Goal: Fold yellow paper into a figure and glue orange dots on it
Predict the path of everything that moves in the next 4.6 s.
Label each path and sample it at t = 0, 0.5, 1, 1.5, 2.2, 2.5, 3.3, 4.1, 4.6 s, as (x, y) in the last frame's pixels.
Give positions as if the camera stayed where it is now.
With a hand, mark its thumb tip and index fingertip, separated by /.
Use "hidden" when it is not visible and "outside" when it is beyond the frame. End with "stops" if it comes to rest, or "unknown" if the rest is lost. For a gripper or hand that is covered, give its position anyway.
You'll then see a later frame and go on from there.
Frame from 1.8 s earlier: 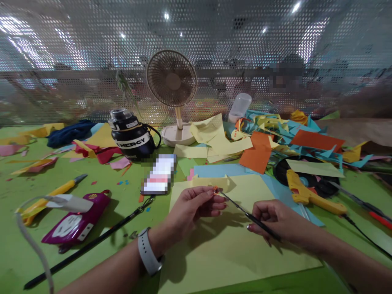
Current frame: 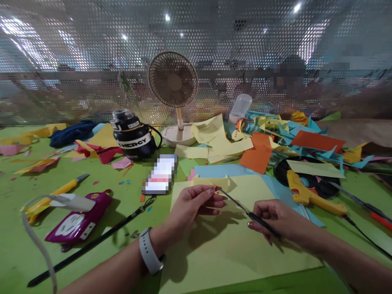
black-handled scissors: (251, 215) (251, 217) (251, 216) (250, 216) (250, 217) (250, 218) (251, 217) (270, 191) (236, 169)
left hand: (215, 189)/(219, 191) (218, 192)/(221, 193) (217, 192)/(221, 193) (218, 191)/(220, 196) (219, 192)/(220, 194) (218, 192)/(220, 194) (202, 183)/(213, 190) (211, 187)/(210, 172) (203, 178)/(205, 170)
right hand: (245, 230)/(259, 226) (246, 233)/(259, 227) (245, 233)/(259, 227) (244, 232)/(259, 227) (244, 234)/(259, 229) (244, 233)/(258, 229) (245, 232)/(259, 228) (262, 204)/(269, 205) (239, 175)/(243, 176)

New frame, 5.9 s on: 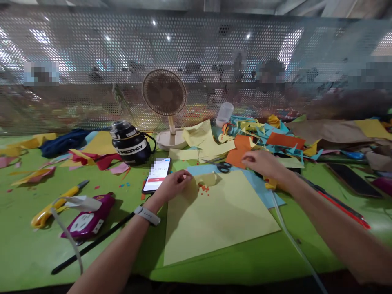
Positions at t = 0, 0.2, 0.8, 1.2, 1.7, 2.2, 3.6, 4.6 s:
folded yellow paper figure: (204, 180) (202, 175) (199, 169) (203, 176) (208, 182) (208, 184) stops
yellow hot glue gun: (270, 183) (270, 179) (274, 178) (278, 169) (225, 184) (223, 189) (225, 204) (224, 207)
left hand: (192, 178)/(192, 181) (191, 175)/(189, 181) (196, 182)/(188, 180) (195, 191)/(189, 179) (196, 196)/(194, 186) (193, 198)/(196, 189) (195, 202)/(198, 193) (196, 201)/(198, 193)
right hand: (243, 162)/(243, 163) (278, 180)/(274, 172) (277, 185)/(277, 177) (274, 175)/(273, 175) (220, 192)/(219, 187) (218, 200)/(218, 195) (228, 204)/(223, 201) (227, 206)/(225, 202)

